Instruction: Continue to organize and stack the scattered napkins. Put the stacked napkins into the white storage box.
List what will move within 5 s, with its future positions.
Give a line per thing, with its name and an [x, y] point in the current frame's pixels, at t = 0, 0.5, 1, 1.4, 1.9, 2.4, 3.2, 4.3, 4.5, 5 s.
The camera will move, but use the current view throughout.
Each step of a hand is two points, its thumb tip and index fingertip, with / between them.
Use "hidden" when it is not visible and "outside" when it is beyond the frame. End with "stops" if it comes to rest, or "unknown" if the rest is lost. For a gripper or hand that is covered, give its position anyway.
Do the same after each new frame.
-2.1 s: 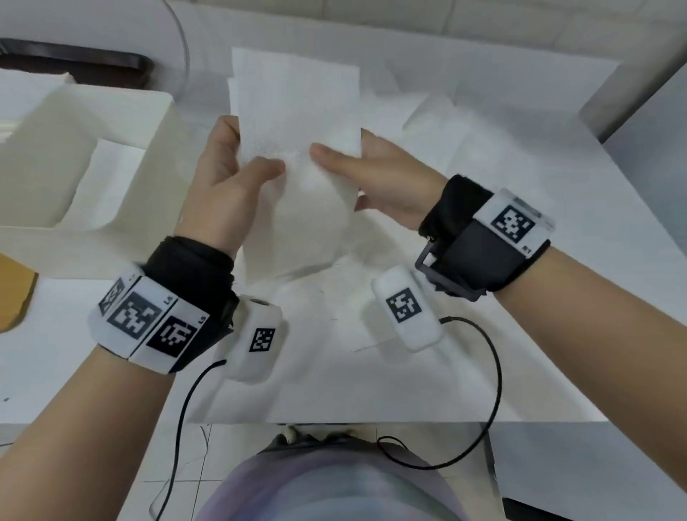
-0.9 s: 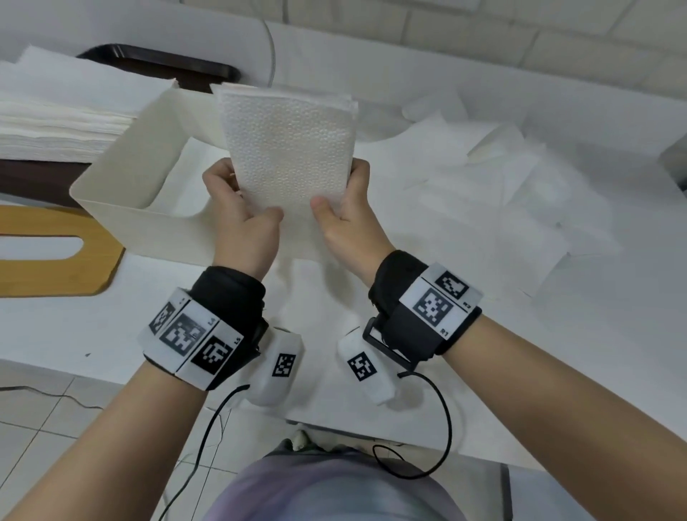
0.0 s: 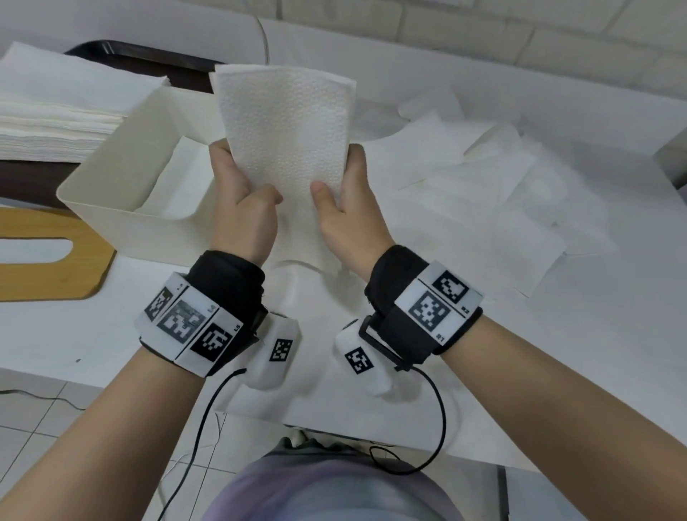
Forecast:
stack of white napkins: [288, 161] [249, 167] [238, 279] [212, 172] [169, 169] [194, 159] [197, 177] [187, 180] stops
stack of white napkins: hidden hidden hidden hidden hidden hidden hidden [398, 332] [408, 298] [411, 205]
left hand: [277, 197]/[258, 152] [222, 167]/[107, 85] [210, 289]/[199, 269] [204, 219]/[177, 193] [165, 185]/[145, 123] [171, 199]/[177, 166] [202, 214]/[189, 227] [370, 287]/[386, 271] [358, 282]/[395, 255] [428, 166]/[407, 152]
right hand: [317, 182]/[320, 158] [315, 148]/[302, 133] [288, 235]/[251, 230] [249, 170]/[238, 148] [208, 105]/[211, 73] [207, 92]/[192, 102] [217, 160]/[216, 164] [408, 327]/[377, 324] [387, 277]/[376, 278] [449, 110]/[439, 121]

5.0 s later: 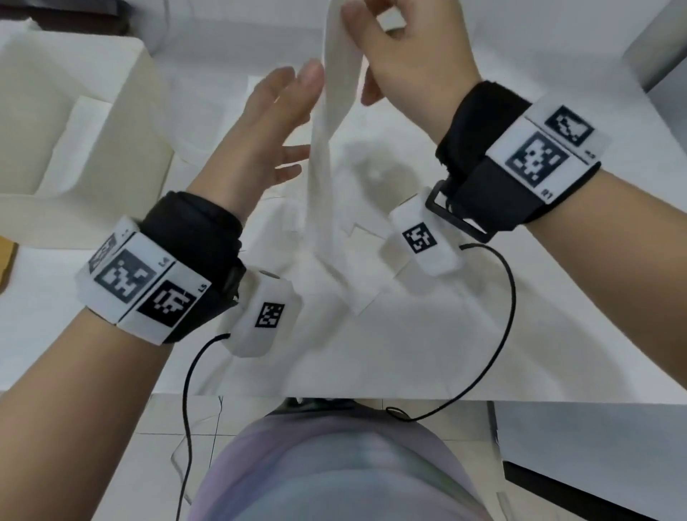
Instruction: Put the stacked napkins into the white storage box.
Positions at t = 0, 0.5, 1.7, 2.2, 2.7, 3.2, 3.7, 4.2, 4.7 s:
stack of white napkins: [333, 140] [225, 126] [232, 122] [227, 126] [221, 129] [216, 133] [221, 152] [227, 149] [282, 159]
white napkin: hidden [341, 245] [373, 175] [327, 159] [277, 141] [220, 121] hidden hidden hidden
white napkin: hidden hidden hidden hidden hidden [350, 261] [338, 226] [362, 97] [301, 159]
left hand: [317, 78]/[317, 72] [202, 132]/[224, 136] [188, 132]/[227, 94] unknown
right hand: [351, 6]/[344, 24] [333, 281]/[321, 235] [383, 117]/[372, 121] unknown

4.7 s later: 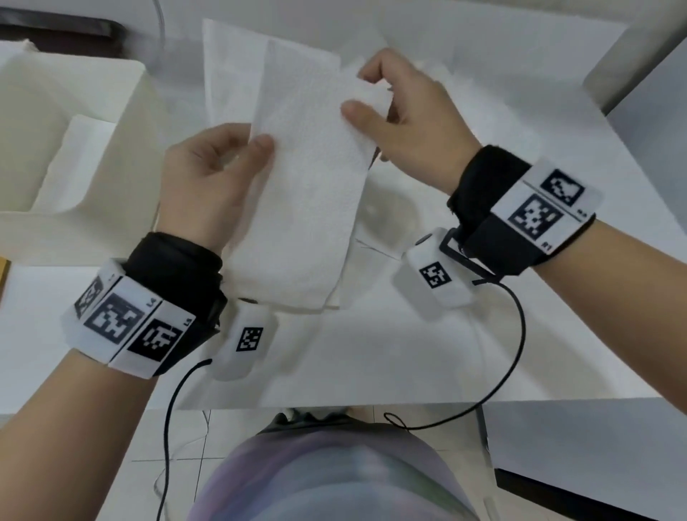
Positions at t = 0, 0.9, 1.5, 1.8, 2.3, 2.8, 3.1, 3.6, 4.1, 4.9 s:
stack of white napkins: [288, 177] [257, 195] [230, 157] [265, 147] [282, 149] [224, 104] [215, 129] [203, 148] [214, 137] [209, 150]
white napkin: hidden [353, 195] [360, 108] [344, 174] [287, 143] hidden hidden hidden hidden hidden
left hand: [273, 135]/[283, 142] [199, 164]/[218, 113] [208, 139]/[219, 100] [260, 77]/[305, 102] [243, 118]/[253, 104] [210, 140]/[167, 78] [221, 192]/[184, 148] [208, 189]/[160, 146] [205, 182]/[167, 135] [183, 171]/[115, 114]
right hand: [343, 102]/[360, 97] [397, 201]/[364, 184] [386, 98]/[384, 41] [342, 90]/[348, 50] [294, 141]/[334, 104] [267, 155]/[275, 104] [257, 187]/[265, 162] [239, 183]/[249, 153] [250, 192]/[250, 148] [260, 157]/[251, 130]

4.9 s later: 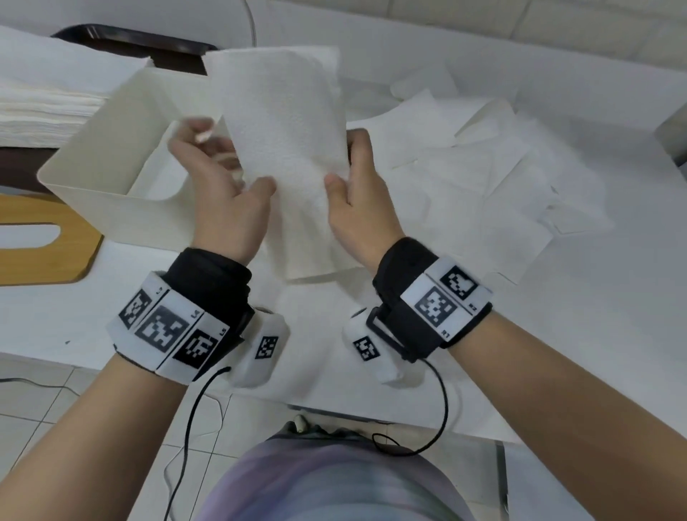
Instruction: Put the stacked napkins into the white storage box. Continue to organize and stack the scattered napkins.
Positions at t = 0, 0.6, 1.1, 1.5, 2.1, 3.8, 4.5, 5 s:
stack of white napkins: [290, 161] [254, 248] [284, 234] [271, 154] [269, 184] [188, 171] [195, 141] [195, 141]
stack of white napkins: hidden hidden hidden hidden hidden hidden [359, 224] [428, 212]
left hand: [265, 177]/[221, 123] [248, 260]/[242, 243] [259, 227]/[220, 214] [253, 205]/[238, 173] [252, 220]/[241, 182] [163, 198]/[159, 188] [341, 219]/[342, 219] [415, 210]/[408, 172]
right hand: [332, 172]/[329, 147] [327, 240]/[288, 222] [321, 220]/[299, 196] [306, 186]/[313, 171] [293, 127]/[253, 79] [193, 116]/[189, 120] [403, 248]/[383, 237] [463, 180]/[439, 172]

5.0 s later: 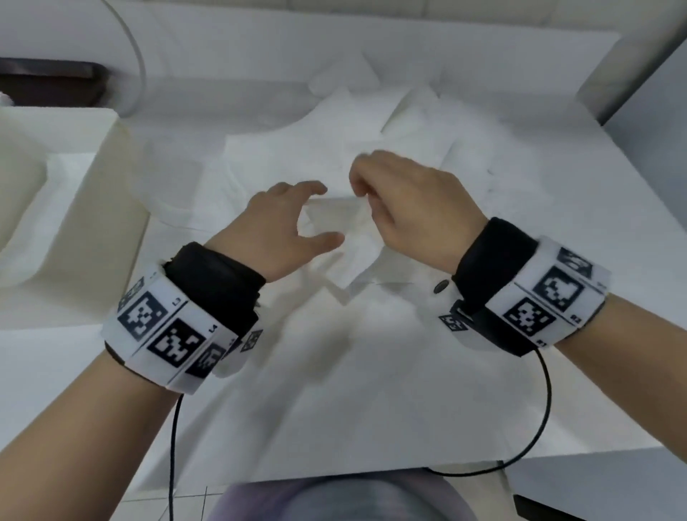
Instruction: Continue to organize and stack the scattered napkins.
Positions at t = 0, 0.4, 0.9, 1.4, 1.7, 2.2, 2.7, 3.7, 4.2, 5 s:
stack of white napkins: [346, 242] [394, 142] [308, 206] [266, 188] [339, 174] [287, 201] [274, 203] [394, 203] [324, 211] [355, 184]
white napkin: hidden hidden [379, 215] [411, 143] [394, 171] [298, 233] hidden hidden hidden hidden
white napkin: hidden hidden hidden hidden hidden [374, 238] [378, 218] [394, 172] hidden hidden
white napkin: hidden hidden hidden hidden hidden hidden hidden hidden [435, 237] [496, 200]
left hand: [343, 230]/[330, 185] [363, 116]/[333, 131] [269, 191]/[283, 202] [216, 175]/[205, 77] [337, 137]/[391, 147] [255, 161]/[266, 165] [225, 174]/[247, 150] [370, 141]/[389, 168] [290, 177]/[295, 168] [334, 149]/[355, 128]
right hand: [385, 191]/[358, 186] [451, 131]/[464, 118] [385, 204]/[400, 177] [440, 65]/[423, 78] [383, 117]/[392, 116] [399, 290]/[375, 229] [408, 250]/[381, 249] [442, 94]/[435, 122] [452, 251]/[468, 221] [472, 114]/[451, 130]

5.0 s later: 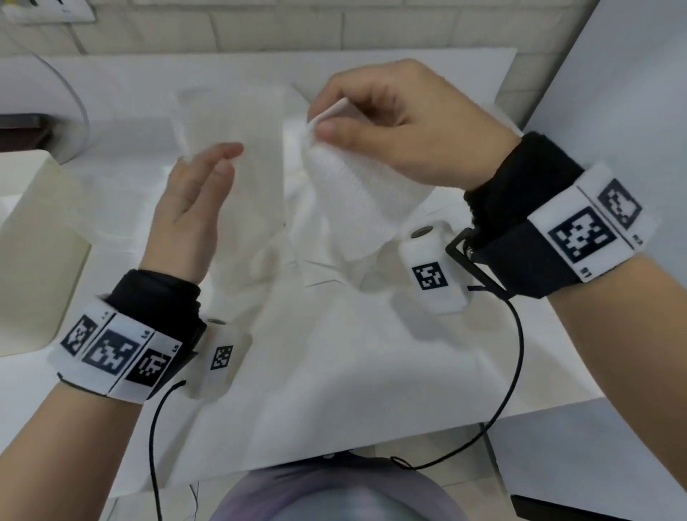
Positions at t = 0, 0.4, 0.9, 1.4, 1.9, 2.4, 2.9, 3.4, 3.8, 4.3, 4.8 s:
stack of white napkins: [242, 188] [255, 216] [222, 190] [167, 176] [156, 199] [163, 191] [152, 201] [155, 203] [168, 245] [175, 268] [152, 242]
white napkin: [360, 188] [289, 204] hidden hidden hidden hidden hidden hidden hidden hidden hidden
left hand: [221, 161]/[244, 142] [261, 162]/[277, 181] [222, 204]/[163, 145] [162, 213]/[127, 185] [164, 234]/[126, 204] [165, 240]/[124, 203] [150, 239]/[123, 206] [151, 227]/[122, 193] [139, 242]/[116, 212] [153, 261]/[133, 247] [140, 250]/[106, 220]
right hand: [310, 117]/[302, 133] [254, 87]/[245, 84] [244, 177]/[247, 155] [207, 210]/[201, 166] [181, 230]/[193, 199] [199, 228]/[203, 200] [197, 183]/[165, 93] [198, 214]/[206, 201] [222, 209]/[196, 202] [229, 241]/[203, 233] [172, 221]/[182, 197]

